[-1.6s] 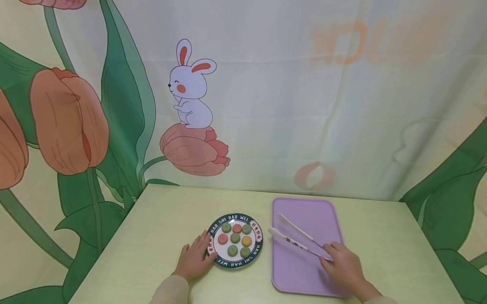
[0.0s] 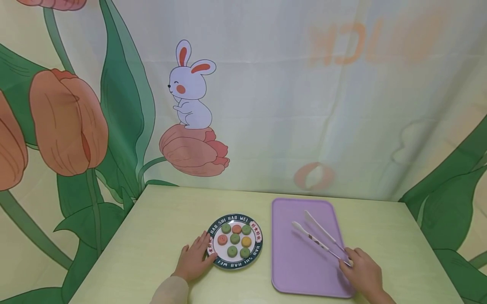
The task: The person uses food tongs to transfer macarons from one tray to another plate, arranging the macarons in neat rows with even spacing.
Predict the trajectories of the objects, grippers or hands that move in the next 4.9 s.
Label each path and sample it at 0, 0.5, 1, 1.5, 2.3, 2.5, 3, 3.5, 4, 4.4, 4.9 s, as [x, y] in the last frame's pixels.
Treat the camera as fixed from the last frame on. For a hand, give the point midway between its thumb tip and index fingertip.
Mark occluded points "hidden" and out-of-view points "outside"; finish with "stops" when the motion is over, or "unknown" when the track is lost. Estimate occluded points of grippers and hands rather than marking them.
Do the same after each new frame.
white food tongs: [323, 239] [332, 238] [342, 236] [349, 236] [360, 236] [363, 237] [365, 238] stops
right hand: [326, 244] [332, 244] [341, 244] [346, 245] [353, 245] stops

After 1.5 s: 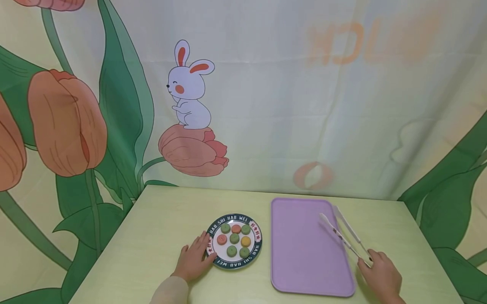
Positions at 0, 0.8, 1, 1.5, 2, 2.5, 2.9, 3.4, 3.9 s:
white food tongs: [348, 236] [359, 235] [362, 236] [364, 237] stops
right hand: [345, 244] [352, 244] [354, 245] [356, 246] [356, 246] [354, 244] stops

